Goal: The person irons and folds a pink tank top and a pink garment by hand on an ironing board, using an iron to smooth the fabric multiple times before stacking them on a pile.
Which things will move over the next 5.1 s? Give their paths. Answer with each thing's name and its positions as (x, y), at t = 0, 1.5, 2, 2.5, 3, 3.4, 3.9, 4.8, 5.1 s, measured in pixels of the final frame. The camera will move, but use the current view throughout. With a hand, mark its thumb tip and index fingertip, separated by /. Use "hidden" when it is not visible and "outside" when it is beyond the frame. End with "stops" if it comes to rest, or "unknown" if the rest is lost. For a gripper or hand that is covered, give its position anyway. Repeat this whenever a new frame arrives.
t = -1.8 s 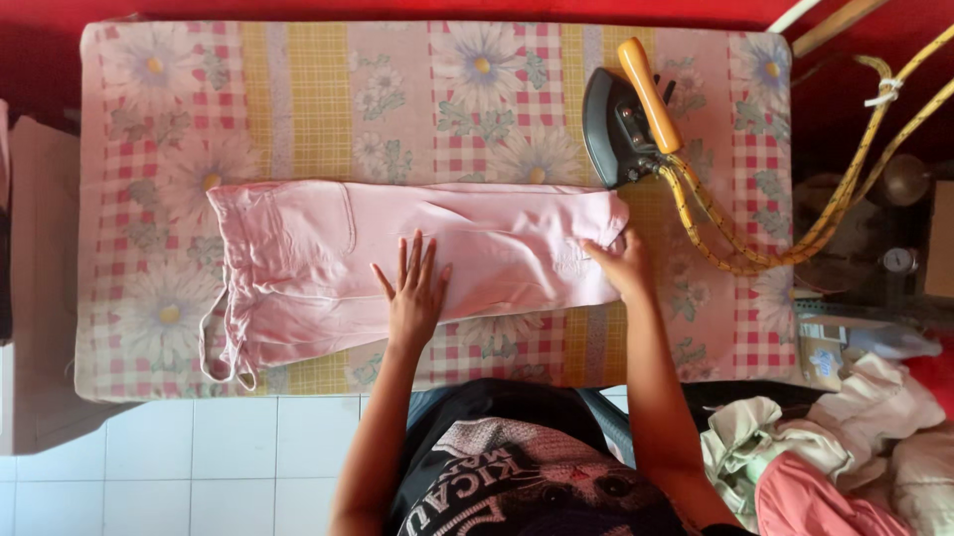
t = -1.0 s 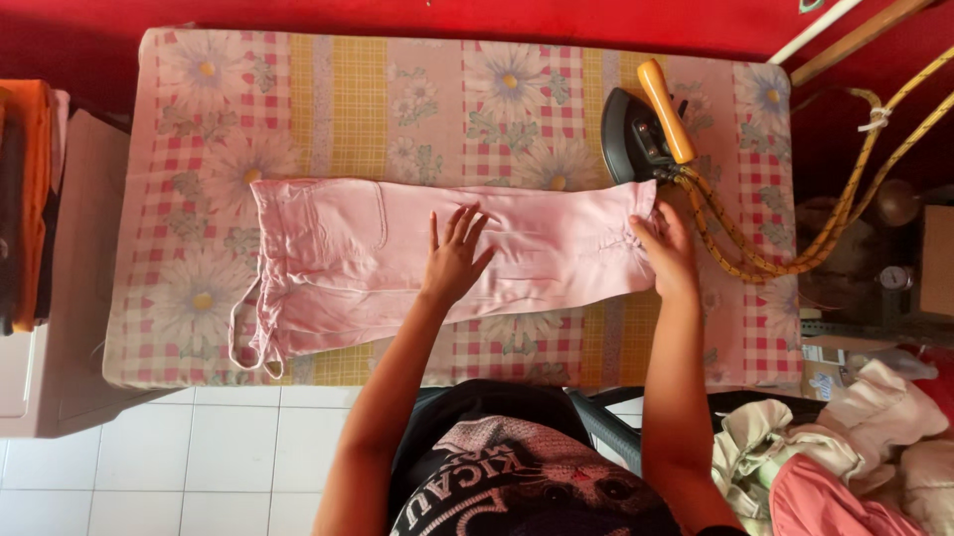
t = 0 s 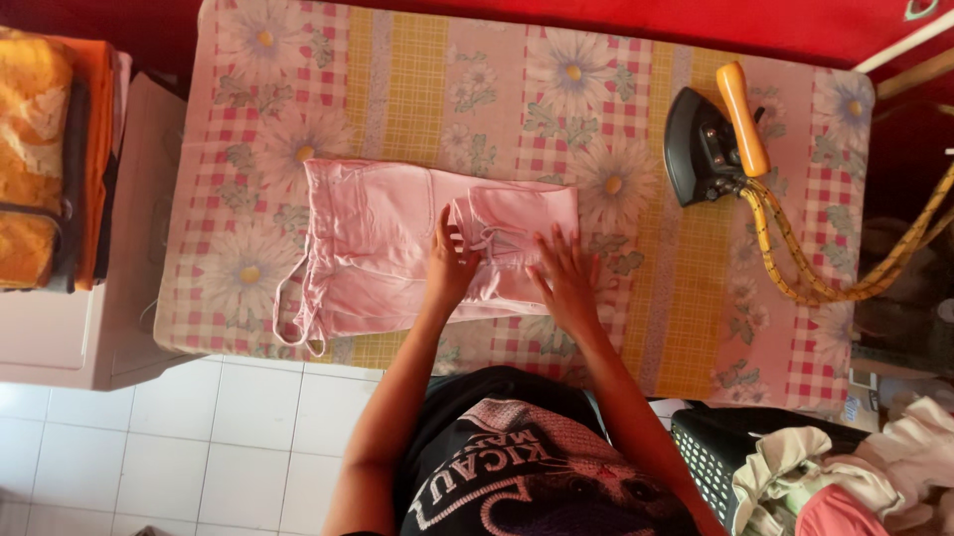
light pink drawstring garment: (432, 247) (340, 263) (346, 251) (373, 251) (514, 248) (523, 253) (528, 244) stops
black iron with wooden handle: (713, 141) (713, 141) (713, 141) (713, 141) (713, 141) (713, 141) (716, 146) (622, 244) (573, 227)
left hand: (479, 251)/(450, 207) (337, 253)/(341, 237) (370, 255)/(341, 219) (457, 312)/(446, 290) (563, 321)/(557, 317) (596, 309)/(596, 259) (586, 255)/(583, 206) (463, 240)/(442, 207) (445, 255)/(433, 240)
right hand: (529, 271)/(539, 234) (372, 306)/(375, 269) (396, 260)/(393, 218) (434, 207)/(454, 198) (578, 195)/(600, 180) (599, 187)/(605, 190) (720, 119)/(769, 82) (617, 229)/(626, 216) (577, 206)/(575, 194)

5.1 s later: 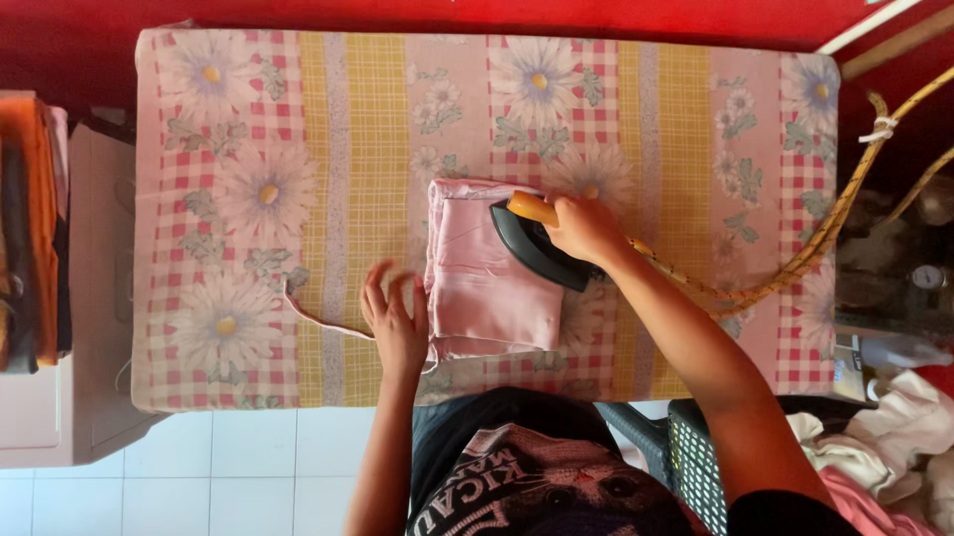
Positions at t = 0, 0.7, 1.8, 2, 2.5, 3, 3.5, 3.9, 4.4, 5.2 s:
black iron with wooden handle: (546, 238) (534, 231) (523, 293) (508, 314) (599, 283) (638, 246) (640, 248) (640, 248) (640, 248) (636, 242)
left hand: (419, 286)/(405, 272) (441, 311)/(428, 308) (402, 320)/(401, 317) (394, 323)/(392, 319) (400, 323)/(397, 319) (447, 305)/(441, 297) (450, 317)/(439, 309) (451, 320)/(439, 315) (451, 317)/(433, 307) (465, 252)/(452, 213)
right hand: (547, 219)/(544, 206) (537, 222)/(528, 212) (533, 319)/(518, 302) (515, 346)/(503, 329) (608, 275)/(621, 275) (626, 225)/(662, 206) (538, 208)/(542, 192) (451, 204)/(461, 201) (443, 192)/(453, 193) (623, 217)/(667, 197)

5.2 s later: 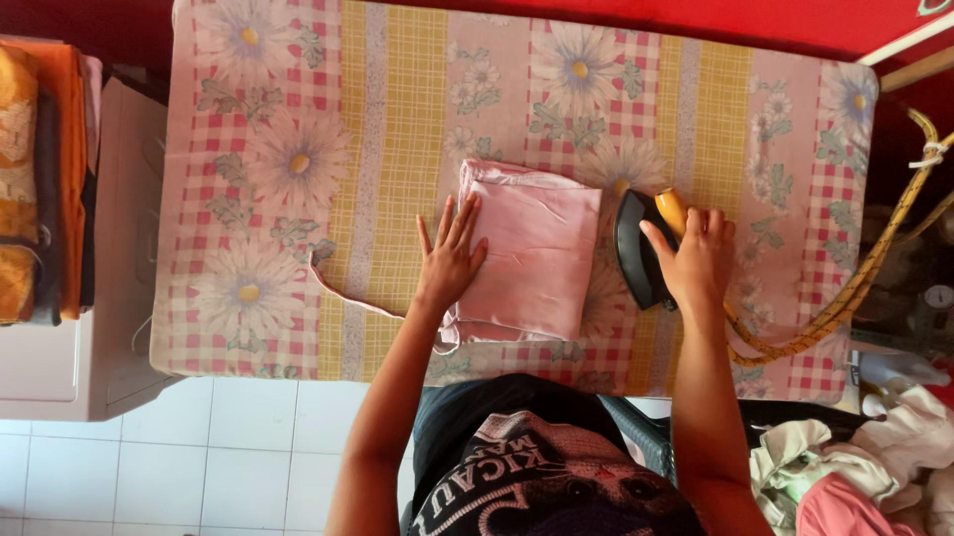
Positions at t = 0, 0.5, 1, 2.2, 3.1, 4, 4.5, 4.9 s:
light pink drawstring garment: (525, 253) (525, 253) (511, 269) (508, 273) (525, 253) (525, 253) (525, 253) (532, 257)
black iron with wooden handle: (656, 247) (661, 252) (534, 235) (525, 221) (517, 302) (636, 249) (673, 233) (706, 247)
left hand: (485, 242)/(476, 201) (486, 257)/(446, 206) (450, 335)/(438, 346) (451, 328)/(445, 332) (385, 306)/(404, 306) (470, 292)/(476, 295) (494, 294)/(491, 294) (489, 306)/(476, 271)
right hand: (649, 221)/(696, 205) (674, 225)/(715, 196) (539, 226)/(525, 206) (534, 202)/(523, 180) (524, 325)/(514, 315) (640, 222)/(657, 228) (671, 190)/(737, 156) (584, 294)/(624, 271)

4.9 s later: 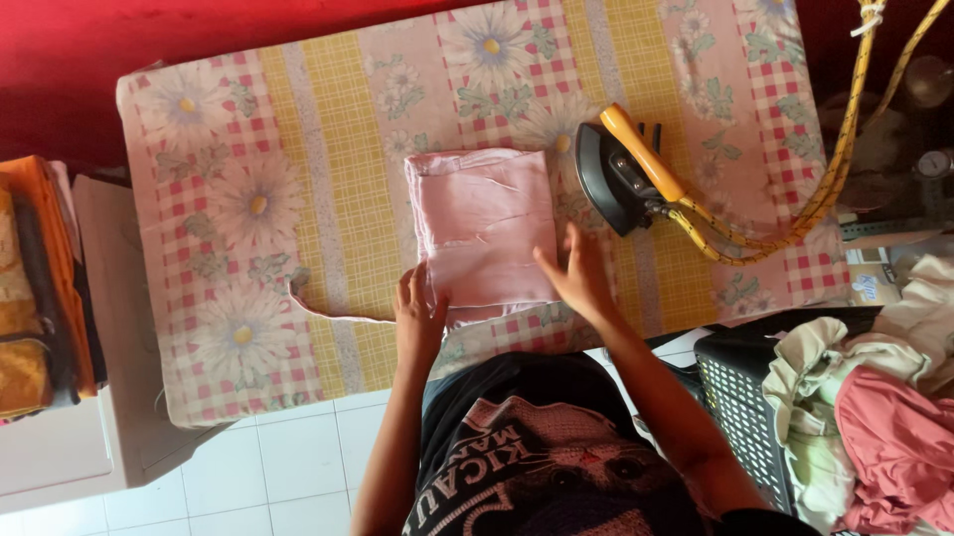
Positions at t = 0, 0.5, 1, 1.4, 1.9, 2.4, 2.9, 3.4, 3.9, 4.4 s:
light pink drawstring garment: (481, 234) (477, 232) (552, 215) (517, 186) (491, 223) (486, 214) (462, 222) stops
black iron with wooden handle: (625, 173) (625, 173) (625, 173) (625, 173) (633, 172) (632, 171) (502, 189) (512, 189) (513, 188) (496, 240)
left hand: (445, 289)/(424, 260) (536, 206)/(513, 182) (549, 96)/(530, 45) (432, 170)/(398, 146) (514, 221)/(511, 189) (550, 237)/(529, 192) (406, 244)/(373, 223) (423, 254)/(387, 229) (436, 256)/(398, 232) (385, 255)/(342, 238)
right hand: (538, 254)/(571, 221) (528, 279)/(544, 250) (584, 253)/(597, 224) (499, 295)/(489, 269) (637, 156)/(680, 129) (631, 149)/(673, 106) (505, 168)/(505, 135) (518, 173)/(522, 147) (517, 176)/(524, 140) (510, 233)/(503, 194)

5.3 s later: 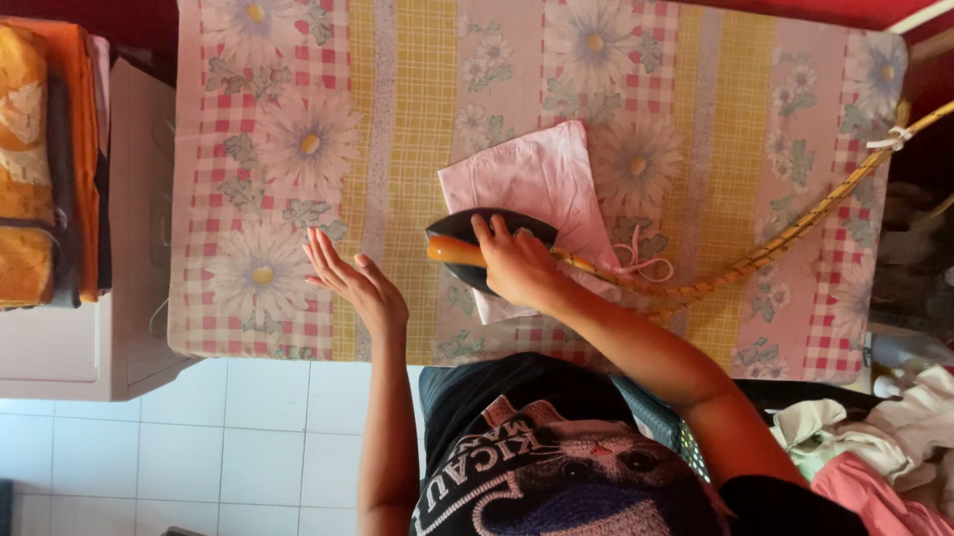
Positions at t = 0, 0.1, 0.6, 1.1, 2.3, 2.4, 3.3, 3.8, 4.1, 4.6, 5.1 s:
light pink drawstring garment: (525, 211) (525, 211) (525, 211) (525, 211) (532, 309) (513, 345) outside outside outside outside outside
black iron with wooden handle: (489, 250) (496, 267) (549, 238) (654, 201) (770, 103) stops
left hand: (361, 255)/(319, 234) (355, 257)/(315, 234) (374, 260)/(338, 237) (467, 268)/(443, 241) (465, 336)/(473, 326) (448, 369)/(458, 354) outside outside outside outside outside
right hand: (498, 264)/(479, 219) (508, 284)/(485, 240) (577, 242)/(579, 199) (689, 195)/(705, 179) (599, 295)/(593, 282) (586, 316)/(579, 297) outside (145, 228)/(172, 195) (138, 207)/(176, 198) (82, 86)/(139, 93) outside/(21, 90)

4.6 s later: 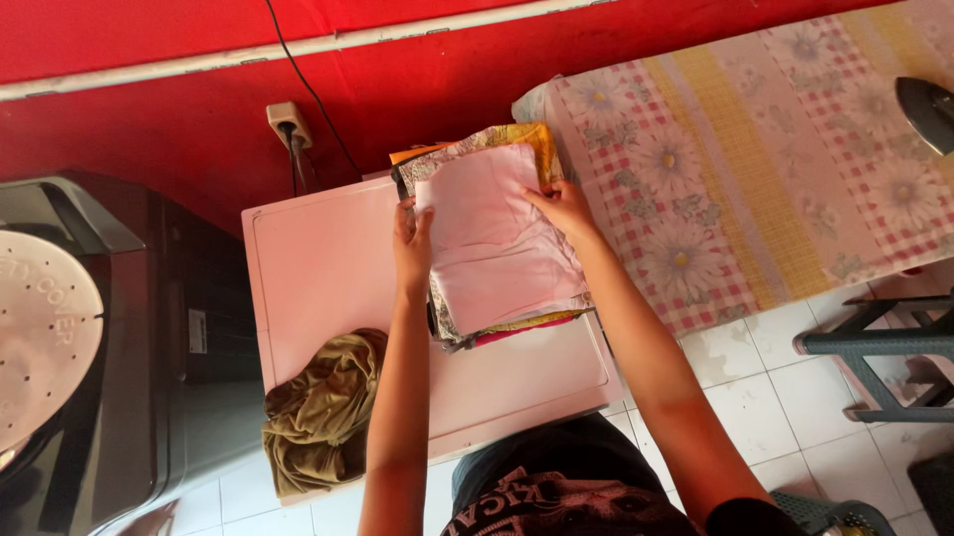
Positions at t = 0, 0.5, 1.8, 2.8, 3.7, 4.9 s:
light pink drawstring garment: (498, 238) (492, 235) (521, 231) stops
coral pink garment: outside outside outside outside outside (845, 199)
left hand: (428, 209)/(422, 200) (420, 207)/(421, 190) (859, 443)/(868, 388) outside outside (813, 208)/(790, 200)
right hand: (521, 190)/(542, 191) (522, 196)/(531, 186) (852, 412)/(836, 385) outside outside (949, 187)/(950, 157)

